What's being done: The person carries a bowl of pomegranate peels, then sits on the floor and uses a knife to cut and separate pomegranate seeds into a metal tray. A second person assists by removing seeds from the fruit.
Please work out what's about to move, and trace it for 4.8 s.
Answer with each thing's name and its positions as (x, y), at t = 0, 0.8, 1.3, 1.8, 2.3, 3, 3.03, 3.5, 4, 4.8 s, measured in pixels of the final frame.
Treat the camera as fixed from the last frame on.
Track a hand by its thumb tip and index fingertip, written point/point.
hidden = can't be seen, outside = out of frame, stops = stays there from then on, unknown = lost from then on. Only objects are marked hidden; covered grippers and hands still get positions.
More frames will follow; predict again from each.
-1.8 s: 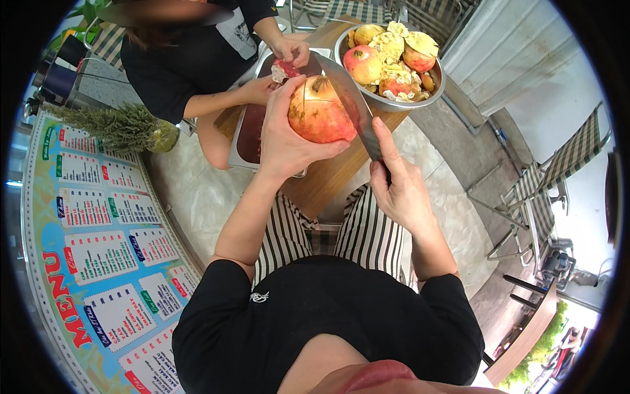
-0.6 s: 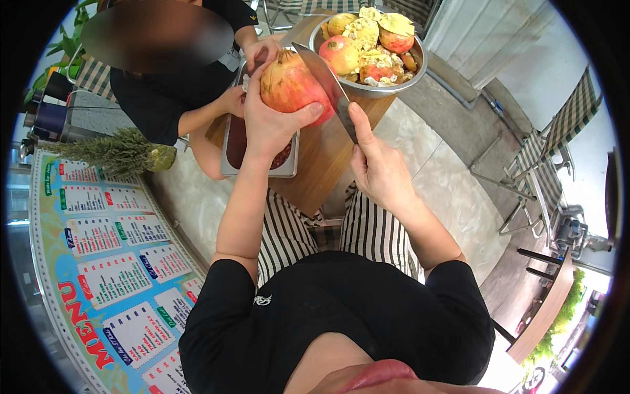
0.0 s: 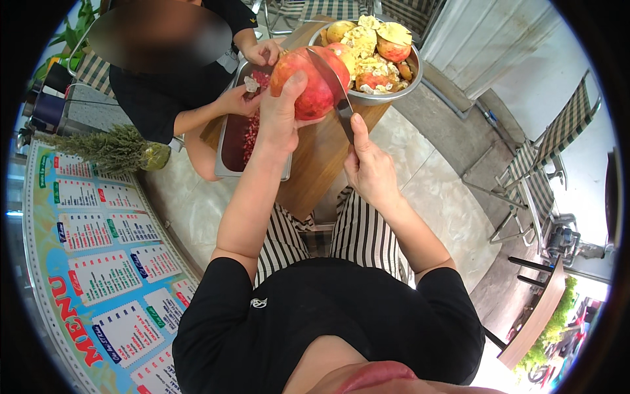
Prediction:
large red-orange pomegranate: (309, 83) (289, 147) (298, 158) (305, 164) (302, 157) (296, 146) (298, 143) (305, 101) (359, 69) (361, 71)
black-handled kitchen knife: (338, 94) (379, 59) (386, 67) (409, 74) stops
left hand: (298, 69)/(304, 65) (266, 156)/(279, 129) (282, 174)/(290, 133) (298, 184)/(296, 138) unknown
right hand: (353, 155)/(354, 114) (392, 73)/(391, 59) (399, 72)/(391, 62) (278, 289)/(249, 290) (259, 285)/(230, 278) (302, 82)/(301, 77) (304, 92)/(302, 85) (305, 82)/(302, 74) (369, 43)/(362, 44) (367, 47)/(361, 49)

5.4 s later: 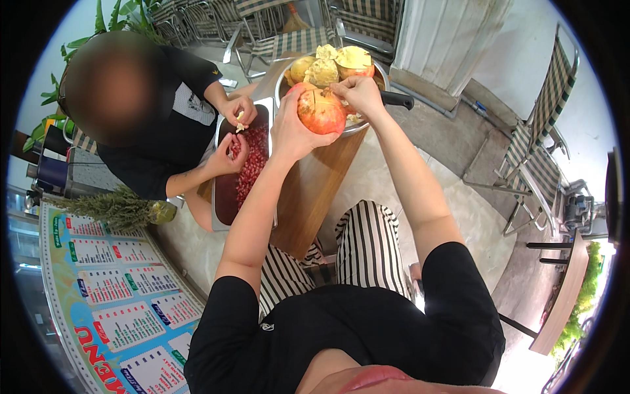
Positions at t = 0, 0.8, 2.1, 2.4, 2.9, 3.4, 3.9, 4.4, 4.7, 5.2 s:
large red-orange pomegranate: (321, 110) (318, 118) (328, 112) (332, 108) (310, 119) (304, 137) (301, 119) (302, 99) (291, 105) (249, 132)
black-handled kitchen knife: (388, 98) (377, 80) (375, 121) (372, 122) (383, 106) (373, 98) (388, 102) stops
pomegranate crown peel piece: hidden hidden hidden hidden (309, 103) (305, 120) (306, 101) (330, 68) (333, 71) (332, 80)
left hand: (334, 134)/(304, 90) (333, 140)/(299, 100) (339, 132)/(308, 90) (342, 123)/(307, 88) (327, 137)/(282, 106) (323, 158)/(282, 120) (324, 137)/(284, 100) (331, 113)/(279, 85) (322, 116)/(266, 96) (281, 140)/(228, 126)
right hand: (334, 87)/(336, 91) (403, 99)/(398, 86) (408, 146)/(393, 126) (392, 151)/(384, 129) (397, 117)/(383, 102) (368, 101)/(363, 89) (303, 94)/(300, 86) (347, 51)/(330, 52) (355, 65)/(338, 57) (335, 69)/(341, 62)

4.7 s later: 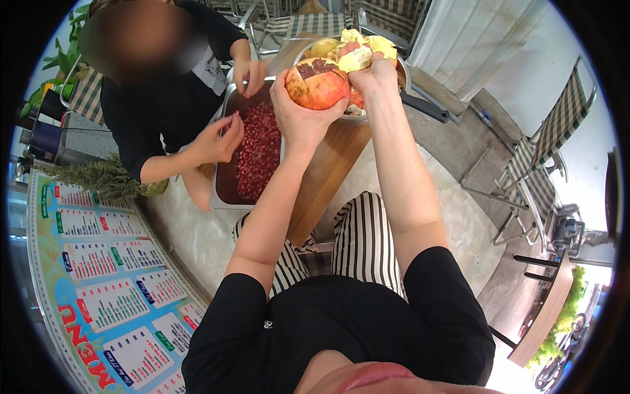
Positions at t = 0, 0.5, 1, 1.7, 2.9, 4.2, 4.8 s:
large red-orange pomegranate: (317, 85) (271, 106) (241, 146) (246, 155) (262, 137) (252, 152) (252, 152)
black-handled kitchen knife: (411, 101) (411, 101) (411, 101) (411, 101) (411, 101) (411, 101) (389, 88)
yellow-pink pomegranate: (321, 78) (321, 78) (321, 78) (321, 78) (321, 78) (301, 160) (303, 153)
left hand: (343, 102)/(287, 72) (297, 120)/(241, 98) (248, 157)/(218, 141) (240, 152)/(231, 136) (256, 133)/(247, 117) (311, 180)/(288, 142) (306, 170)/(288, 134)
right hand: (379, 56)/(363, 45) (359, 56)/(364, 51) (236, 151)/(242, 120) (241, 159)/(227, 138) (281, 97)/(275, 79) (332, 156)/(334, 152) (396, 95)/(391, 82)

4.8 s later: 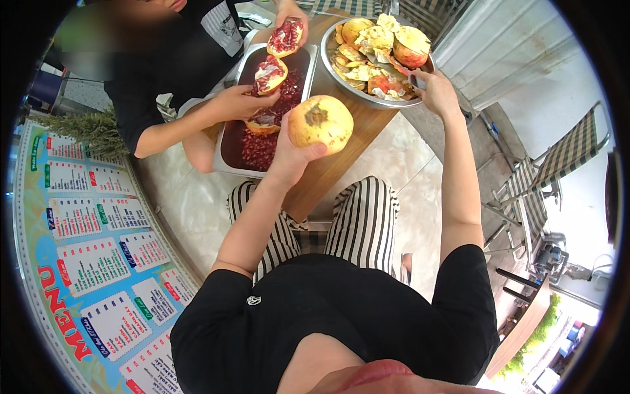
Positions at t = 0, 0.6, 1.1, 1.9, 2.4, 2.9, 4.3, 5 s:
black-handled kitchen knife: (413, 79) (406, 72) (417, 89) (325, 160) (318, 136) (327, 140) (321, 137) (309, 128)
yellow-pink pomegranate: (321, 125) (361, 79) (359, 101) (289, 131) (294, 134) (297, 130) (284, 138) (285, 143)
left hand: (325, 143)/(308, 103) (306, 76)/(360, 60) (345, 105)/(358, 82) (312, 155)/(271, 109) (318, 161)/(276, 112) (322, 157)/(282, 106) (250, 129)/(278, 113) (258, 133)/(286, 116)
right hand: (420, 87)/(416, 74) (418, 91)/(416, 82) (417, 101)/(409, 87) (342, 184)/(340, 134) (328, 161)/(334, 112) (334, 163)/(343, 114) (345, 172)/(336, 118) (327, 165)/(324, 113)

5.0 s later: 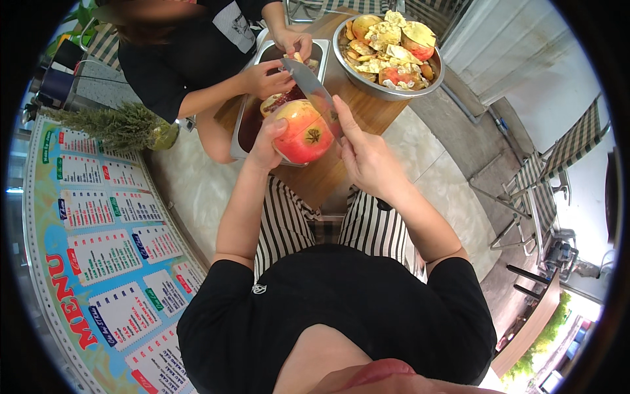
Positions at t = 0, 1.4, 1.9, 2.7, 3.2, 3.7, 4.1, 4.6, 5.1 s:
black-handled kitchen knife: (328, 110) (335, 117) (340, 136) (324, 127) (319, 99) (327, 103) (336, 115) (367, 100) (339, 101)
yellow-pink pomegranate: (302, 131) (299, 119) (299, 108) (298, 114) (308, 118) (315, 115) (320, 115) (316, 97) (288, 132)
left hand: (278, 118)/(304, 104) (297, 134)/(275, 98) (284, 109)/(276, 89) (265, 95)/(297, 90) (291, 93)/(310, 91) (295, 90)/(313, 89) (298, 92)/(323, 97) (276, 97)/(306, 78) (290, 143)/(278, 109)
right hand: (345, 148)/(341, 98) (341, 146)/(350, 97) (341, 152)/(357, 114) (345, 159)/(336, 111) (337, 136)/(334, 88) (342, 143)/(343, 95) (353, 156)/(352, 109) (333, 122)/(392, 83) (330, 119)/(342, 79)

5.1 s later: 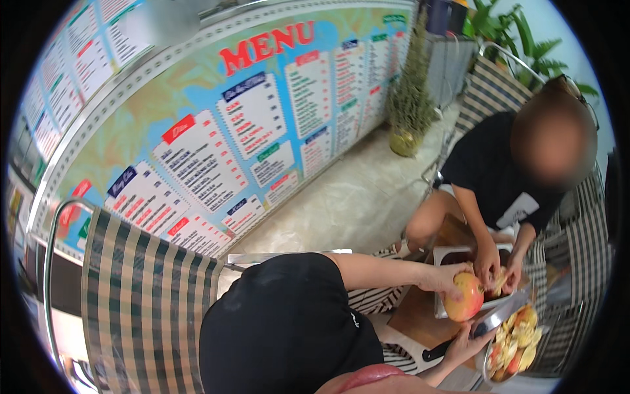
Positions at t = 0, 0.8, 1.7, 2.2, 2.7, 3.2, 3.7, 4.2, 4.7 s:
black-handled kitchen knife: (482, 325) (479, 326) (484, 315) (482, 315) (498, 306) (506, 303) (485, 317) (470, 306) (470, 303)
yellow-pink pomegranate: (463, 296) (467, 291) (470, 301) (481, 286) (493, 284) (503, 285) (481, 275) (468, 268) (468, 269)
left hand: (460, 304)/(475, 281) (456, 308)/(481, 271) (457, 319)/(488, 286) (477, 301)/(499, 271) (501, 276)/(501, 279) (509, 260)/(512, 283) (470, 261)/(488, 267) (464, 286)/(470, 248) (465, 289)/(471, 249)
right hand: (469, 323)/(497, 321) (457, 343)/(491, 329) (460, 335)/(496, 320) (456, 333)/(492, 323) (469, 323)/(504, 317) (480, 319)/(511, 316) (480, 317)/(504, 315) (465, 307)/(488, 306) (463, 306)/(485, 304)

